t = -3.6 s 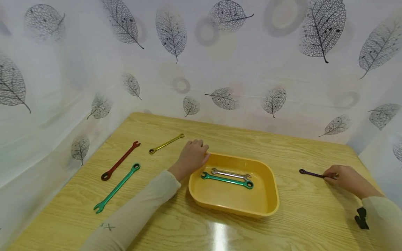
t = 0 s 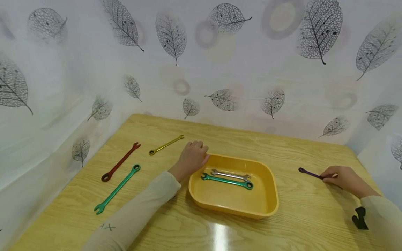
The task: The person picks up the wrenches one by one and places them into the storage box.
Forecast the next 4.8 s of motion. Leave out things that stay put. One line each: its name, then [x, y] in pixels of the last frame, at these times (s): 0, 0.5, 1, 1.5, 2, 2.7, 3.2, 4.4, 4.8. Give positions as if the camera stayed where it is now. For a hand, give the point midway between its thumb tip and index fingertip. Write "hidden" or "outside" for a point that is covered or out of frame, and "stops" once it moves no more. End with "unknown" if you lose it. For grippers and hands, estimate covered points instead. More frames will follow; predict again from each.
purple wrench: [318, 176] [318, 176] [321, 175] [321, 169] [316, 162] [290, 155] [272, 157] [230, 169] [226, 169]
right hand: [322, 180] [323, 180] [326, 180] [328, 175] [324, 167] [298, 160] [279, 162] [237, 173] [231, 173]

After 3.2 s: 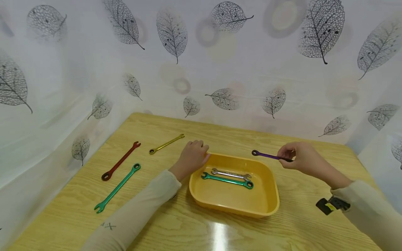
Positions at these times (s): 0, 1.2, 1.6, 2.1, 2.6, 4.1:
purple wrench: [273, 157] [231, 168] [227, 169] [223, 172] [223, 177] [226, 183]
right hand: [280, 161] [238, 172] [232, 173] [226, 174] [225, 179] [230, 184]

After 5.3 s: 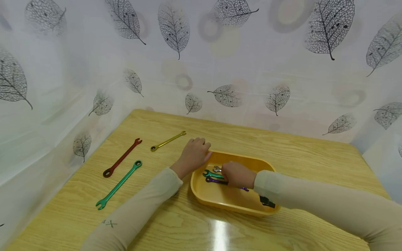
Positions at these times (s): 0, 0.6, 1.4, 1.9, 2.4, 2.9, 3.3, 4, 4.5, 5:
right hand: [230, 181] [229, 182] [231, 179] [245, 170] [260, 167] [271, 161] [269, 160] [264, 162] stops

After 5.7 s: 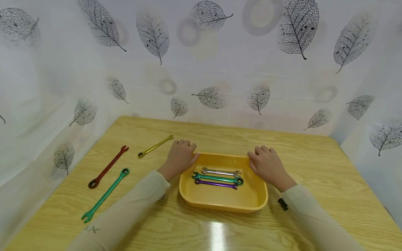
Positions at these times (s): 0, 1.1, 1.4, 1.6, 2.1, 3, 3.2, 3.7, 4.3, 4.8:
left hand: [196, 152] [198, 152] [196, 151] [191, 150] [174, 151] [148, 155] [145, 160] [138, 163] [126, 171] [122, 178]

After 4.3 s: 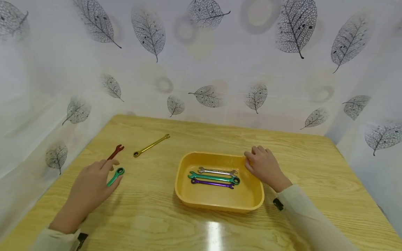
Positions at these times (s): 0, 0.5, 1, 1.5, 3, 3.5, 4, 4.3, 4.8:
left hand: [121, 171] [116, 178] [114, 182] [112, 185] [103, 194] stops

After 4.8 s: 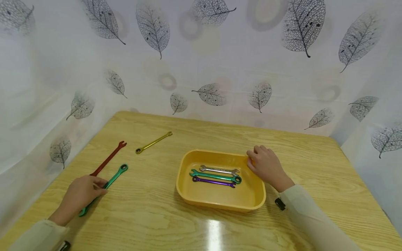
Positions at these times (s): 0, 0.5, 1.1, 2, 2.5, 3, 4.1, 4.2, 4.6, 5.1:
teal green wrench: [104, 189] [104, 189] [106, 187] [110, 184] [113, 178] [123, 167] [154, 157] [157, 156] [168, 156] [182, 158]
left hand: [107, 191] [107, 189] [108, 189] [112, 187] [114, 181] [123, 169] [155, 159] [157, 159] [167, 158] [182, 160]

